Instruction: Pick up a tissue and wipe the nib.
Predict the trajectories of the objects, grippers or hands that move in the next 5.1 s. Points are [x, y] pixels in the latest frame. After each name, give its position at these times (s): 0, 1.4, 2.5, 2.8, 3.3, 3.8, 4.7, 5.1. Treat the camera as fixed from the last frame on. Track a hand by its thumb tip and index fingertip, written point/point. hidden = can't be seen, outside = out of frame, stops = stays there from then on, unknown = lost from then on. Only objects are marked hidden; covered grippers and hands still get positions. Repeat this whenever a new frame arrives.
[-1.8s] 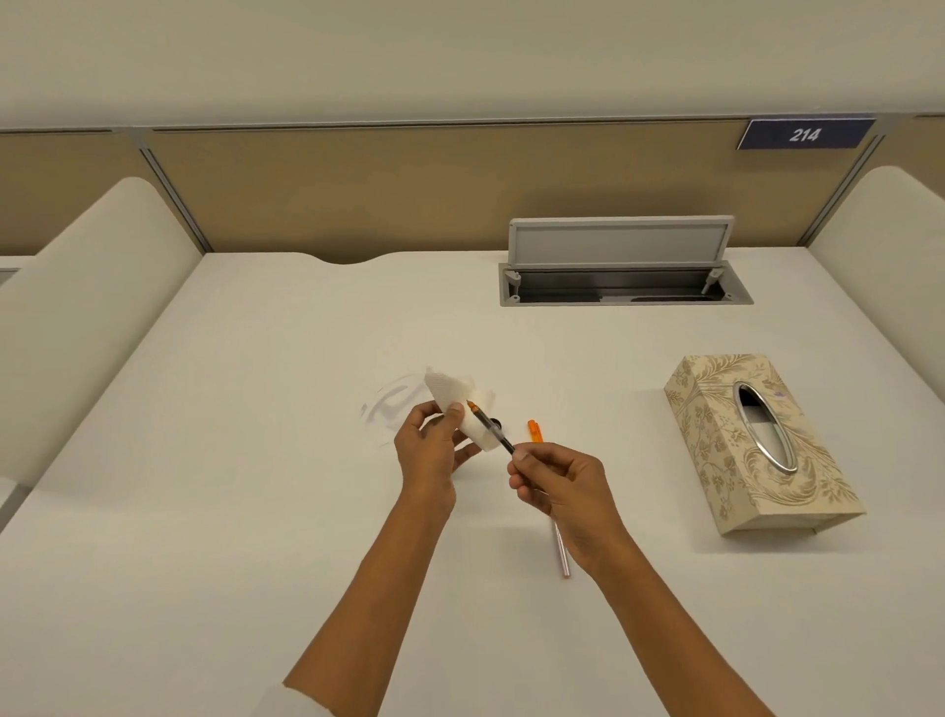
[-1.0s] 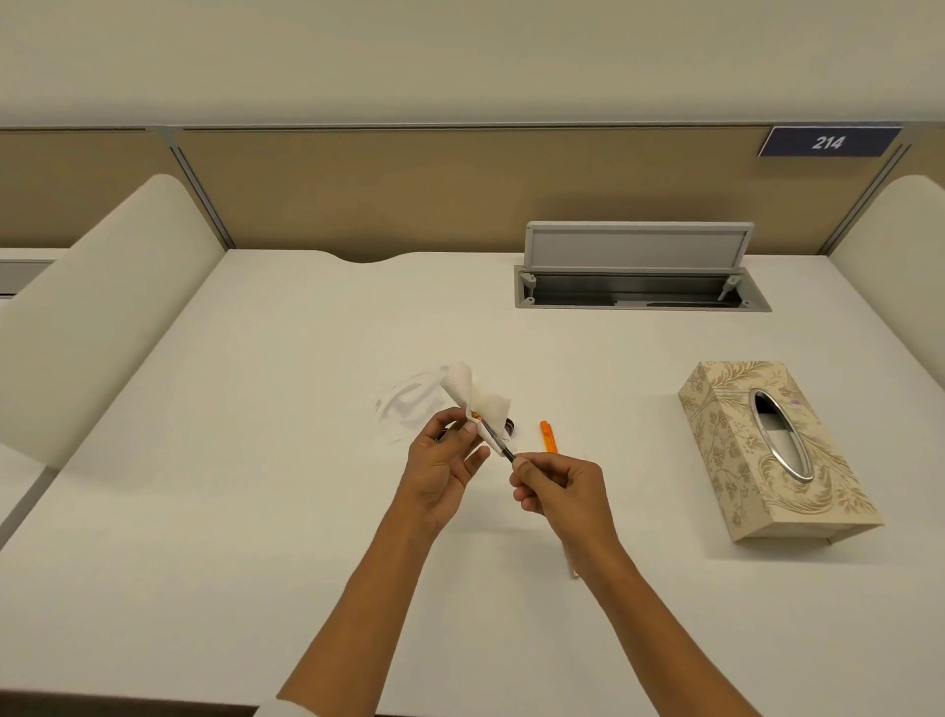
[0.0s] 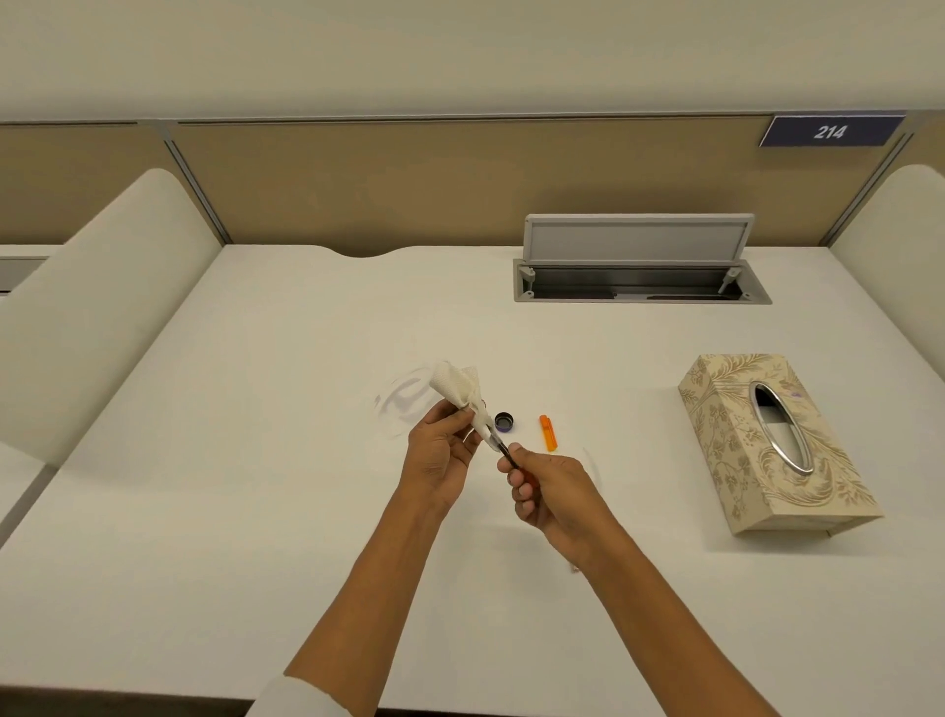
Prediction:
white tissue: [461, 392] [472, 409] [449, 394] [453, 391] [473, 405] [469, 402] stops
pen nib section with orange tip and ink converter: [503, 449] hidden [514, 438] [503, 424] [491, 433] [480, 439] [490, 423] [479, 429]
left hand: [473, 411]/[475, 395] [470, 412]/[479, 406] [454, 398]/[452, 388] [463, 404]/[462, 392] [456, 406]/[461, 398] [467, 406]/[469, 394] [460, 407]/[455, 396] [459, 403]/[454, 395]
right hand: [511, 444]/[496, 467] [501, 448]/[494, 460] [522, 452]/[519, 452] [511, 435]/[509, 432] [499, 444]/[494, 444] [492, 448]/[478, 456] [498, 437]/[499, 426] [486, 442]/[481, 444]

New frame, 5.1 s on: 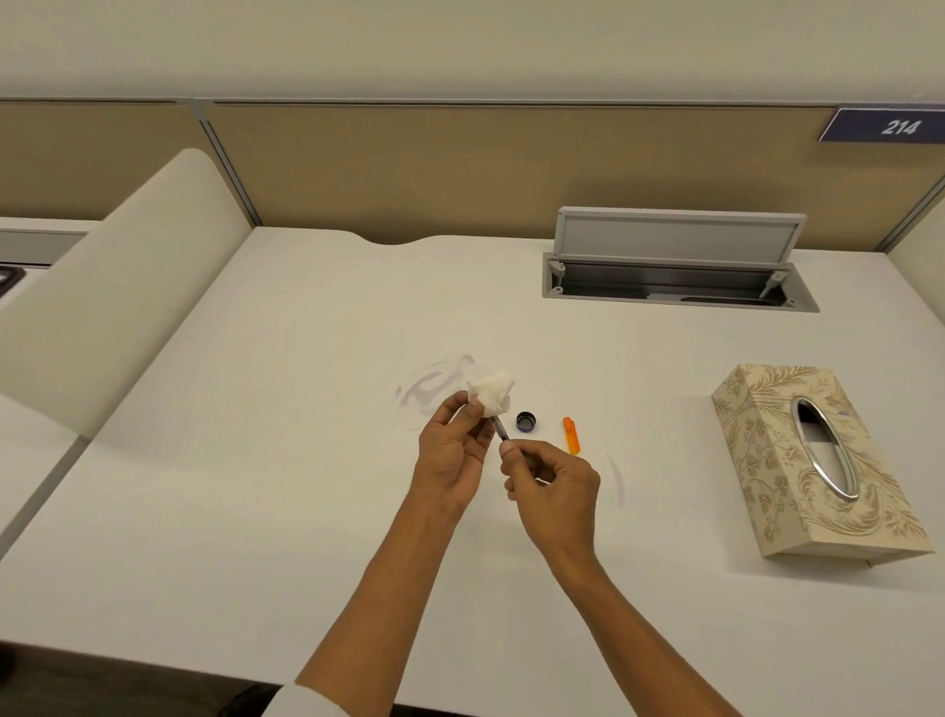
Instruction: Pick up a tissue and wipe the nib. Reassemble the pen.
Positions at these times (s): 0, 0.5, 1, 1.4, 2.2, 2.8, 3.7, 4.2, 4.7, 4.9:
white tissue: [492, 393] [477, 401] [411, 433] [415, 499] stops
pen nib section with orange tip and ink converter: [502, 432] [492, 446] [493, 470] [497, 500] [468, 492] [484, 481] [530, 459] [524, 443] [523, 430] [521, 427]
metallic pen barrel: hidden hidden [587, 536] [587, 536] [587, 536] [584, 524] [580, 506] [577, 509] [555, 473] [550, 471]
left hand: [482, 403]/[478, 394] [471, 407]/[459, 396] [406, 440]/[394, 441] [408, 503]/[392, 505] [446, 482]/[445, 477] [482, 462]/[488, 463] [525, 443]/[532, 439] [515, 428]/[525, 421] [532, 441]/[547, 436] [527, 439]/[541, 434]
right hand: [509, 445]/[503, 447] [500, 456]/[489, 470] [494, 485]/[482, 491] [499, 518]/[486, 522] [469, 510]/[455, 508] [513, 494]/[514, 493] [577, 522]/[579, 514] [571, 517]/[575, 505] [561, 488]/[568, 480] [555, 490]/[558, 488]

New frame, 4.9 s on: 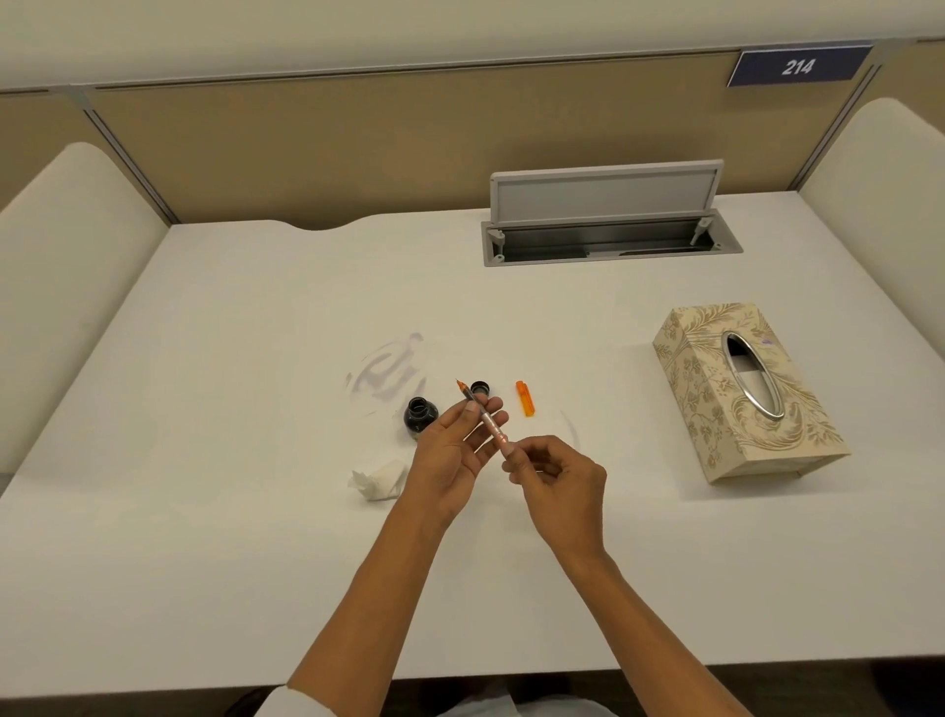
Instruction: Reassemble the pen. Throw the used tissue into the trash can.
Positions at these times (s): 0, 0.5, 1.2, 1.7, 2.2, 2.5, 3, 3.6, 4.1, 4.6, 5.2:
pen nib section with orange tip and ink converter: [470, 395] [469, 394] [468, 397] [474, 396] [479, 398] [484, 396] [513, 407] [556, 431] stops
metallic pen barrel: [498, 430] [503, 441] [504, 435] [507, 434] [512, 443] [507, 437] [523, 446] [564, 461] [566, 460] [565, 470] [565, 470]
left hand: [478, 405]/[491, 398] [477, 405]/[490, 399] [478, 408]/[492, 401] [483, 407]/[499, 401] [488, 409]/[502, 404] [492, 408]/[507, 404] [519, 420]/[530, 419] [528, 440]/[519, 430] [529, 447]/[524, 437] [498, 449]/[489, 438] [337, 492]/[328, 456]
right hand: [509, 449]/[511, 448] [529, 442]/[517, 435] [527, 452]/[515, 467] [525, 454]/[524, 455] [512, 459]/[523, 456] [522, 461]/[508, 471] [519, 462]/[528, 455] [564, 476]/[570, 478] [564, 473]/[573, 493] [540, 463]/[559, 444] [412, 487]/[416, 456]

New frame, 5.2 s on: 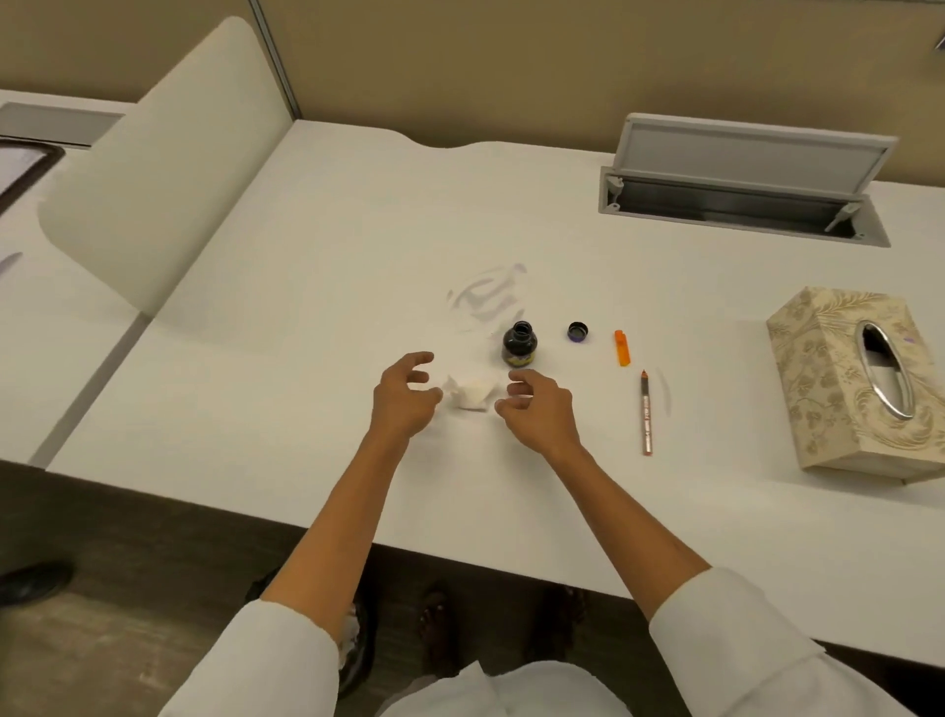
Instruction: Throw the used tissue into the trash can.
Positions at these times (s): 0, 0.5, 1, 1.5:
white tissue: [470, 393] [457, 403] [389, 478] [267, 640]
left hand: [436, 391]/[432, 357] [451, 408]/[445, 400] [382, 483]/[373, 470] [207, 629]/[218, 625]
right hand: [504, 403]/[510, 377] [453, 416]/[471, 388] [398, 472]/[404, 452] [284, 629]/[279, 616]

